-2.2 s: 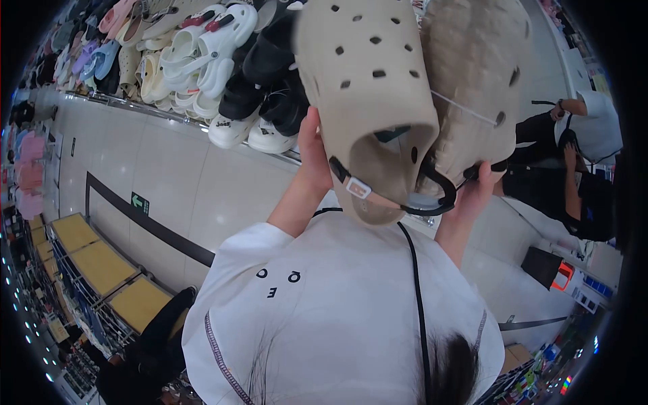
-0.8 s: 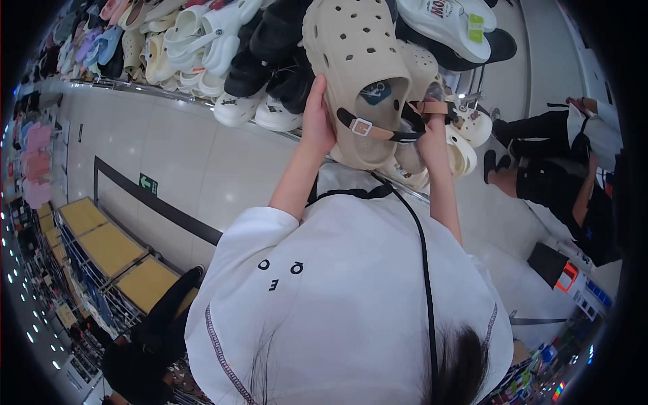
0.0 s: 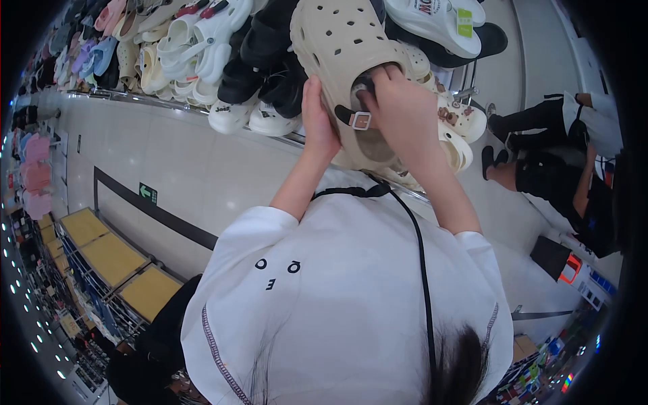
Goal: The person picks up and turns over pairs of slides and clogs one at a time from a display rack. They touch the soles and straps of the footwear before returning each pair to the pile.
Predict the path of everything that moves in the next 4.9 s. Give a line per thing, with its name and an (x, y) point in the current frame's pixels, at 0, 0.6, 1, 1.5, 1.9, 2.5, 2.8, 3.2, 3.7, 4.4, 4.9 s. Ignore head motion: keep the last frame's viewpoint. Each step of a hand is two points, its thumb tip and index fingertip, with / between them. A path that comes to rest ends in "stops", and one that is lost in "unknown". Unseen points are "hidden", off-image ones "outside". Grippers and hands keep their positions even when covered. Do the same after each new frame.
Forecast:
pair of beige clogs with buckle straps: (359, 76) (356, 74) (363, 78) (361, 76) (363, 73) (346, 73) (351, 78) (359, 80) (383, 91) (470, 103) (442, 103)
left hand: (311, 78)/(326, 70) (300, 77)/(321, 64) (300, 77)/(324, 66) (300, 76)/(325, 65) (300, 78)/(324, 66) (288, 86)/(304, 74) (284, 89)/(302, 76) (282, 93)/(299, 75) (258, 105)/(282, 81) (412, 116)/(404, 101) (406, 111)/(394, 119)
right hand: (366, 93)/(372, 75) (399, 92)/(379, 77) (424, 51)/(413, 52) (433, 52)/(420, 51) (399, 113)/(381, 102) (404, 97)/(387, 77) (421, 106)/(432, 82) (416, 113)/(421, 89) (473, 95)/(499, 82) (526, 133)/(525, 120) (476, 96)/(470, 89)

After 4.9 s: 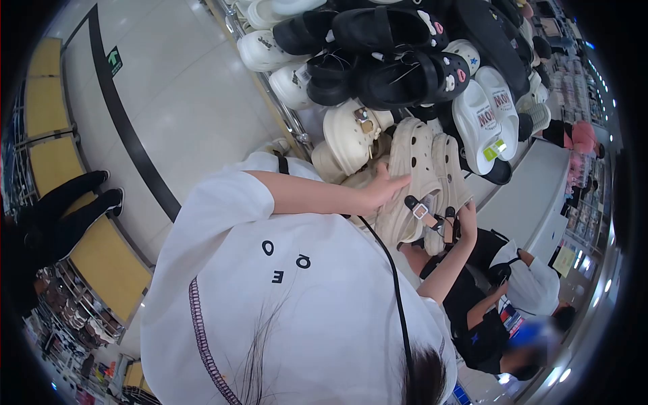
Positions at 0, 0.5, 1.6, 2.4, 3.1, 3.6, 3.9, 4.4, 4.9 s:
pair of beige clogs with buckle straps: (425, 182) (422, 166) (423, 151) (400, 154) (414, 166) stops
pair of white slides with NOW print: (486, 119) (486, 119) (486, 119) (486, 119) (479, 131) (510, 148) (525, 151) (515, 148) (508, 146)
left hand: (411, 176)/(389, 169) (403, 160)/(391, 152) (402, 207)/(394, 185) (402, 187)/(394, 176) (471, 149)/(452, 141) (504, 169)/(493, 158) (517, 172)/(509, 162) (511, 168)/(498, 159) (503, 164)/(489, 153)
right hand: (457, 199)/(456, 191) (457, 174)/(454, 167) (459, 171)/(461, 162) (508, 146)/(512, 131) (506, 134)/(500, 120) (528, 155)/(524, 136) (537, 159)/(537, 141) (529, 159)/(523, 143) (520, 158)/(523, 139)

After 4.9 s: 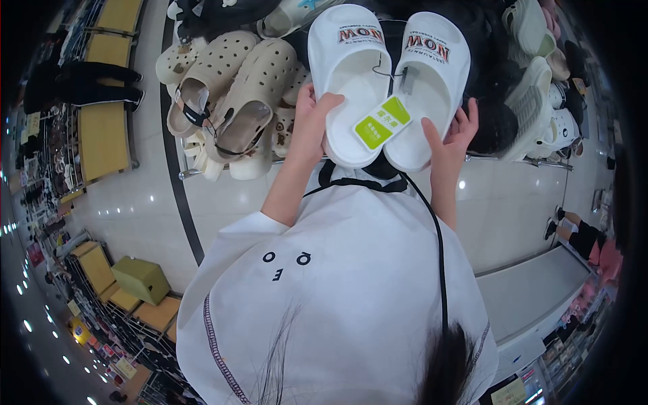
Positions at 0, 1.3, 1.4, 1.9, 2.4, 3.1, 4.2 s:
pair of white slides with NOW print: (388, 86) (375, 77) (374, 77) (373, 77) (372, 80) (360, 74) (334, 51)
left hand: (340, 97)/(330, 85) (332, 96)/(317, 81) (332, 97)/(318, 82) (336, 100)/(320, 87) (329, 100)/(318, 86) (295, 88)/(288, 73) (307, 80)/(271, 58)
right hand: (427, 121)/(457, 102) (434, 114)/(439, 108) (419, 121)/(428, 113) (376, 135)/(366, 119) (420, 114)/(427, 101) (403, 119)/(428, 89) (382, 71)/(399, 55)

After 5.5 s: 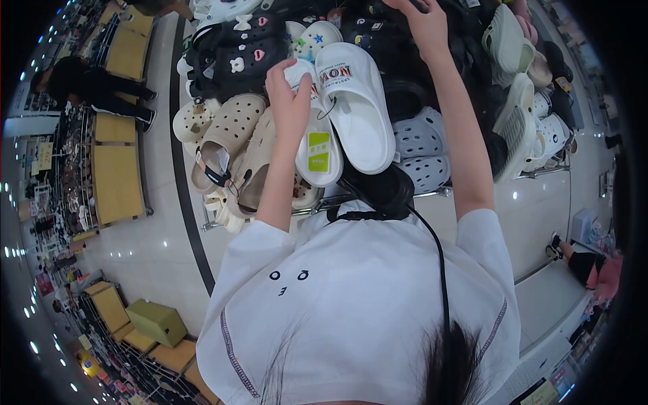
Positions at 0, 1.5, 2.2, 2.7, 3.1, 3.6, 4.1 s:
pair of white slides with NOW print: (339, 111) (306, 97) stops
pair of black slides with XB pattern: (405, 20) (433, 111) (421, 117) (414, 120) (409, 129) (407, 131) (405, 114)
left hand: (309, 80)/(294, 65) (372, 121)/(372, 101) (361, 130)/(356, 101) (350, 136)/(351, 114) (355, 136)/(354, 115) (354, 136)/(355, 116) (344, 137)/(341, 105)
right hand: (388, 1)/outside (492, 193)/(457, 155) (462, 194)/(464, 159) (461, 197)/(458, 161) (460, 189)/(448, 162) (458, 191)/(449, 161) (460, 194)/(442, 160)

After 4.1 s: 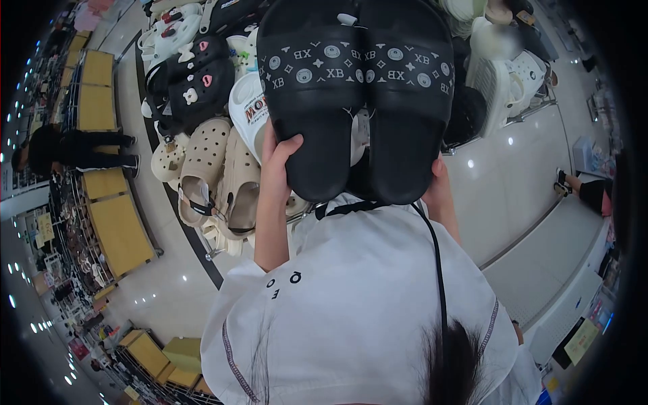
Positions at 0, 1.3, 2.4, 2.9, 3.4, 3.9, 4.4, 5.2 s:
pair of black slides with XB pattern: (356, 96) (268, 24) outside stops
pair of cream clogs with starfish charms: (489, 89) (489, 89) (469, 78) (476, 77) (493, 80) (507, 98) (501, 99) (492, 73)
left hand: (298, 140)/(290, 108) (232, 58)/(236, 61) (505, 108)/(479, 80) (493, 74)/(478, 67) (461, 33)/(464, 29) (475, 24)/(481, 34) (473, 33)/(476, 39) (497, 49)/(472, 37)
right hand: (439, 163)/(414, 131) (301, 42)/(319, 14) (500, 57)/(495, 50) (489, 47)/(489, 48) (525, 45)/(511, 41) (541, 64)/(527, 61) (534, 59)/(518, 60) (536, 50)/(516, 44)

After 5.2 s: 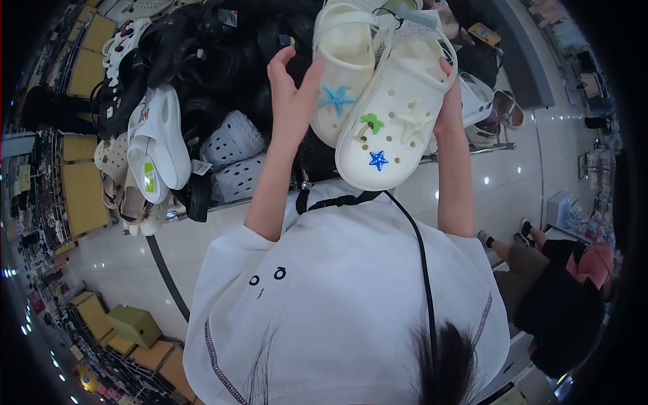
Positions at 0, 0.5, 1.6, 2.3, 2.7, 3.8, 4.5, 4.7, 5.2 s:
pair of cream clogs with starfish charms: (380, 96) (387, 82) (388, 88) (392, 87) (394, 85) (430, 101) (353, 72) (338, 74) (339, 78)
left hand: (320, 64)/(302, 55) (397, 127)/(384, 90) (357, 116)/(356, 95) (363, 141)/(350, 122) (368, 141)/(350, 129) (391, 110)/(373, 67) (325, 77)/(290, 70) (322, 74)/(292, 72) (318, 77)/(312, 77)
right hand: (443, 59)/(414, 54) (444, 57)/(424, 50) (449, 64)/(433, 55) (451, 67)/(432, 57) (454, 69)/(438, 57) (462, 79)/(440, 71) (408, 34)/(402, 34) (405, 47)/(411, 35) (341, 95)/(349, 71)

